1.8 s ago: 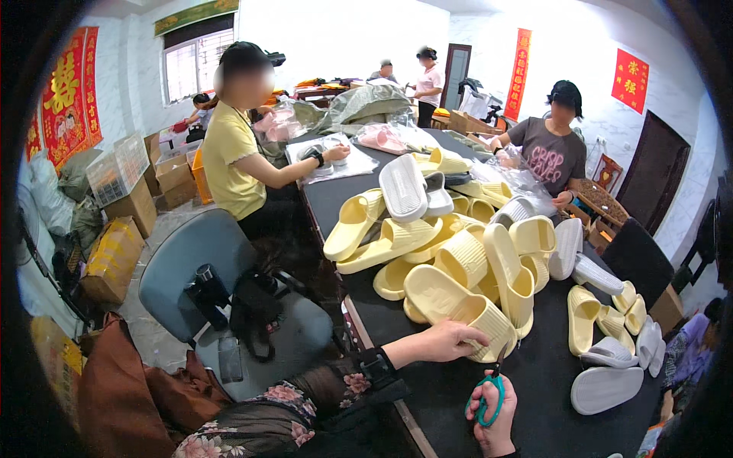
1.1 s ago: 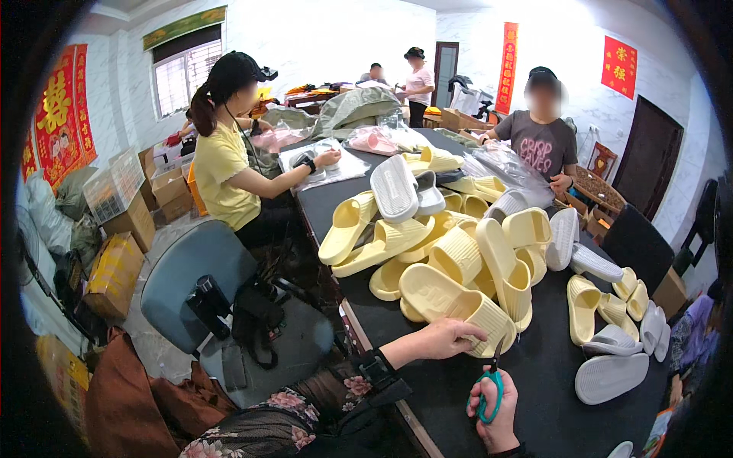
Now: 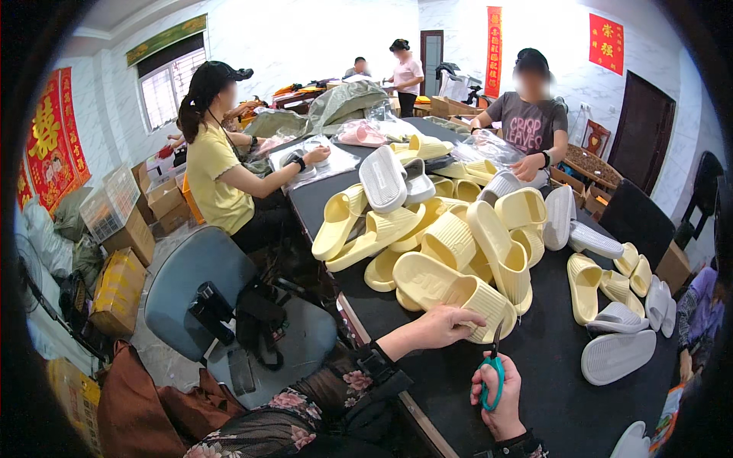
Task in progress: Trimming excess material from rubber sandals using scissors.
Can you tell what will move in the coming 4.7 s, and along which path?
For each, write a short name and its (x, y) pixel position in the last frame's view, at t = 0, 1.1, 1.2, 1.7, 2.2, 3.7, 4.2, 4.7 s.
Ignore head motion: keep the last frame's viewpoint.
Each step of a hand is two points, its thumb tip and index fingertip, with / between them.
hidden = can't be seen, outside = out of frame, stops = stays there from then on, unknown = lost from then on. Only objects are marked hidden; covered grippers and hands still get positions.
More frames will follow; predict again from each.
teal-handled scissors: (493, 366) (490, 367) (489, 365) (490, 362) (505, 362) (491, 373) (488, 375) (488, 348)
pair of yellow sandals: (474, 282) (474, 282) (474, 282) (478, 275) (445, 288) (419, 327) (422, 313) (637, 401)
left hand: (467, 332)/(482, 322) (464, 300)/(468, 261) (474, 298)/(477, 256) (498, 292)/(501, 259) (448, 307)/(448, 275) (414, 352)/(424, 333) (415, 324)/(423, 307) (626, 412)/(661, 380)
right hand: (485, 364)/(487, 355) (483, 365)/(483, 352) (483, 363)/(484, 351) (485, 361)/(485, 350) (491, 365)/(503, 343) (480, 375)/(491, 354) (482, 363)/(478, 360) (487, 365)/(479, 360)

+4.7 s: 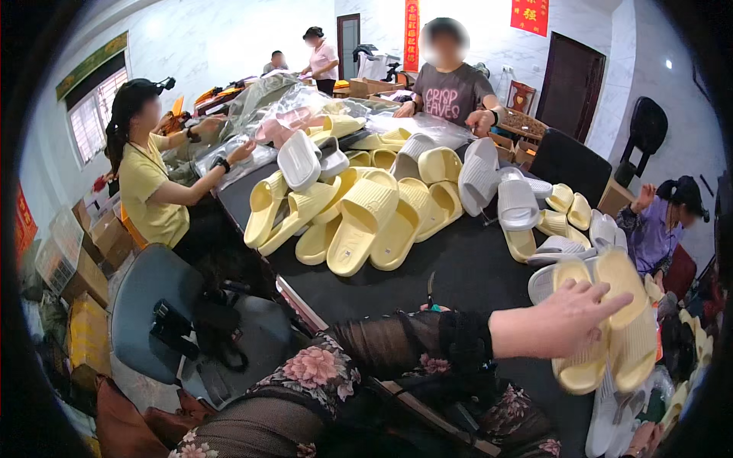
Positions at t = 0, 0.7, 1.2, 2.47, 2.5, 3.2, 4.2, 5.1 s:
teal-handled scissors: (431, 300) (428, 318) (430, 318) (442, 310) (444, 309) (448, 307) stops
pair of yellow sandals: (602, 321) (586, 346) stops
pair of grey sandals: (309, 160) (309, 160) (310, 159) (375, 169) (378, 176) (397, 241) (396, 247) (395, 248)
left hand: (590, 330)/(618, 292) (299, 188)/(294, 168) (315, 176)/(297, 156) (294, 151)/(312, 130) (298, 159)/(317, 136) (330, 250)/(346, 224) (337, 278)/(341, 261) (334, 281)/(339, 267)
right hand: (435, 316)/(426, 312) (421, 316)/(418, 312) (421, 317)/(418, 313) (432, 306)/(430, 303) (433, 305)/(432, 302) (441, 303)/(440, 298) stops

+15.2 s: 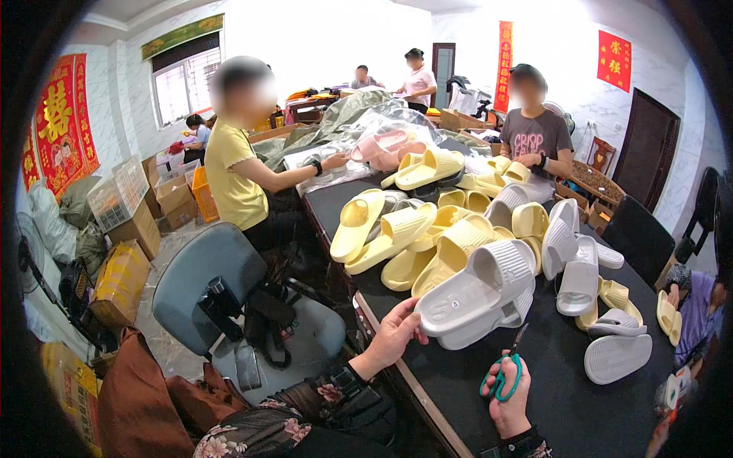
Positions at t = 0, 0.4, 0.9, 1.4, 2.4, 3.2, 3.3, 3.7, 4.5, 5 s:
teal-handled scissors: (508, 364) (509, 364) (509, 364) (510, 364) (565, 373) (634, 432) (628, 426) (594, 379) (550, 368) (521, 371)
pair of grey sandals: (478, 293) (478, 293) (478, 294) (478, 293) (506, 297) (632, 406) stops
pair of yellow sandals: (374, 231) (374, 231) (374, 231) (374, 231) (374, 231) (374, 231) (374, 231) (374, 231) (429, 213) (450, 291)
left hand: (417, 313)/(423, 300) (417, 313)/(423, 300) (416, 314)/(423, 299) (416, 314)/(423, 299) (457, 327)/(459, 312) (592, 399)/(600, 362) (555, 360)/(562, 332) (374, 210)/(372, 208) (412, 209)/(424, 201) (446, 318)/(446, 314)
right hand: (508, 356)/(505, 353) (507, 357)/(506, 354) (508, 356)/(506, 353) (508, 357)/(505, 353) (573, 362)/(567, 348) (651, 426)/(656, 395) (644, 417)/(647, 388) (606, 372)/(601, 348) (544, 367)/(551, 344) (501, 376)/(517, 350)

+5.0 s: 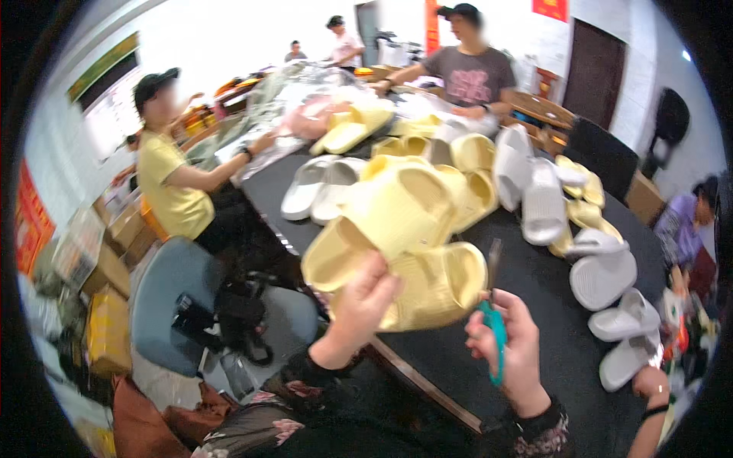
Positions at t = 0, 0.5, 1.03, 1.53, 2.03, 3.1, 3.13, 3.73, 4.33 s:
teal-handled scissors: (493, 318) (494, 315) (495, 316) (483, 316) (483, 324) (472, 322) (472, 323) (455, 327) hidden
pair of yellow sandals: (392, 246) (411, 294) (419, 300) (412, 294) (423, 300) (418, 296) (418, 297) (410, 292) (422, 296)
left hand: (393, 276)/(393, 271) (431, 308)/(429, 282) (436, 305)/(436, 277) (395, 291)/(402, 274) (398, 294)/(402, 278) (408, 309)/(417, 296) (408, 310)/(417, 296) (383, 305)/(385, 302) (388, 292)/(392, 293)
right hand: (470, 328)/(483, 295) (475, 324)/(484, 296) (476, 323)/(485, 295) (469, 314)/(474, 290) (465, 325)/(466, 304) (458, 328)/(460, 308) (457, 328)/(460, 308) (443, 330)/(440, 313) unknown

